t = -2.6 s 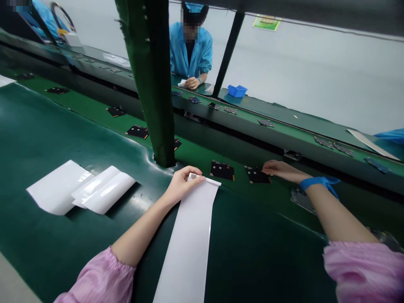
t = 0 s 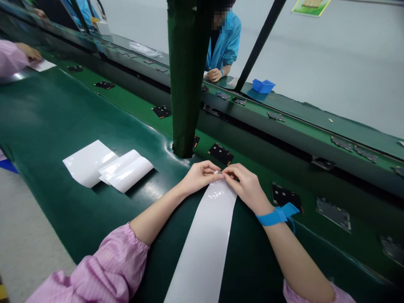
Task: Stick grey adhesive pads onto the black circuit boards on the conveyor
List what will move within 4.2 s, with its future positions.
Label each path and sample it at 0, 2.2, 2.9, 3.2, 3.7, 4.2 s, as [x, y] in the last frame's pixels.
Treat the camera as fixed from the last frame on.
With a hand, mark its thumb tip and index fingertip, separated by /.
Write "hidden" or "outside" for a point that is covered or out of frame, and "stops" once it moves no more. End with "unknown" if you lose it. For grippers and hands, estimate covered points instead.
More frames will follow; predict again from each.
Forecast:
long adhesive pad sheet with white backing: [205, 240] [207, 258] [203, 248] [204, 252] stops
black circuit board: [287, 198] [385, 238] [287, 192] stops
right hand: [225, 173]/[223, 177] [364, 214]/[378, 216] [224, 173]/[223, 174] stops

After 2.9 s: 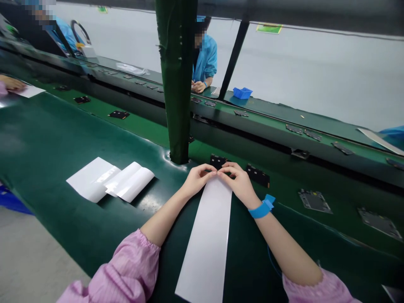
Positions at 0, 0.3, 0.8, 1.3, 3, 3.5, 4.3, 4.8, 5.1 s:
long adhesive pad sheet with white backing: [208, 236] [207, 239] [206, 241] [205, 240] hidden hidden [115, 178] stops
grey adhesive pad sheet: [395, 295] [395, 295] [395, 295] [395, 295] hidden hidden outside outside outside

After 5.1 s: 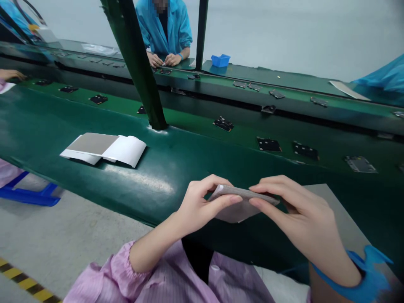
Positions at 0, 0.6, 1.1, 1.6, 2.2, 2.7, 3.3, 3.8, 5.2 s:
grey adhesive pad sheet: [240, 203] [234, 203] [239, 206] [239, 205] [239, 195] [242, 210] [241, 202] [240, 204] [267, 186]
left hand: [241, 199]/[234, 192] [235, 190]/[235, 189] [244, 187]/[238, 179] [243, 182]/[239, 178] [243, 193]/[248, 185] [245, 207]/[256, 200] [252, 199]/[253, 194] [249, 188]/[243, 187] [272, 165]/[268, 168]
right hand: [253, 196]/[251, 193] [256, 191]/[254, 186] [262, 177]/[256, 172] [259, 176]/[255, 168] [260, 181]/[259, 177] [264, 189]/[268, 191] [264, 184]/[266, 185] [313, 170]/[309, 176] [288, 165]/[282, 165]

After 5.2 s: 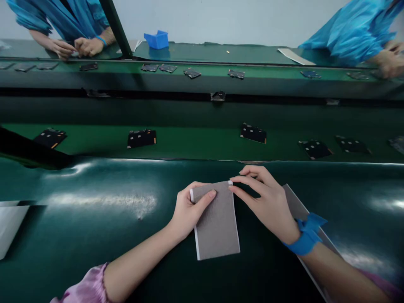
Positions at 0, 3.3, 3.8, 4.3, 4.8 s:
grey adhesive pad sheet: [215, 220] [218, 220] [217, 224] [225, 221] [220, 216]
grey metal-faced circuit board: hidden [327, 138] [327, 138] [339, 147] [315, 151]

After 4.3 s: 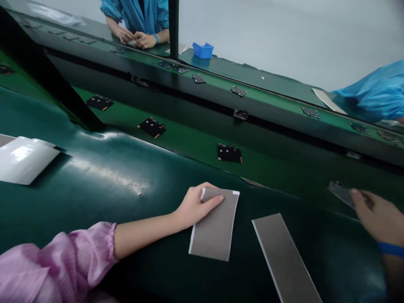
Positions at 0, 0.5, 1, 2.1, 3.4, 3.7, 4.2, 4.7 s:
grey adhesive pad sheet: [215, 224] [212, 218] [211, 214] stops
grey metal-faced circuit board: [343, 194] [309, 181] stops
left hand: [223, 195]/[220, 195] [221, 192]/[220, 192] [218, 188]/[219, 189] [221, 190]/[222, 191] [220, 189]/[222, 189] stops
right hand: [337, 177]/[330, 186] [233, 189]/[229, 187] [229, 186]/[226, 183] [272, 159]/[272, 164] [230, 186]/[226, 183] [233, 179]/[231, 183] [228, 150]/[228, 152] [240, 152]/[243, 149]

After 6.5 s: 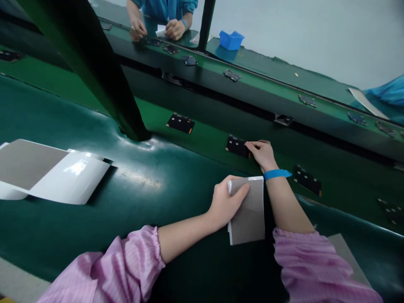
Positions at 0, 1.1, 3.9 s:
grey adhesive pad sheet: [247, 210] [240, 199] [226, 204]
left hand: [247, 185]/[246, 184] [236, 169]/[240, 169] [221, 174]/[222, 175]
right hand: [245, 143]/[245, 145] [242, 167]/[238, 167] unknown

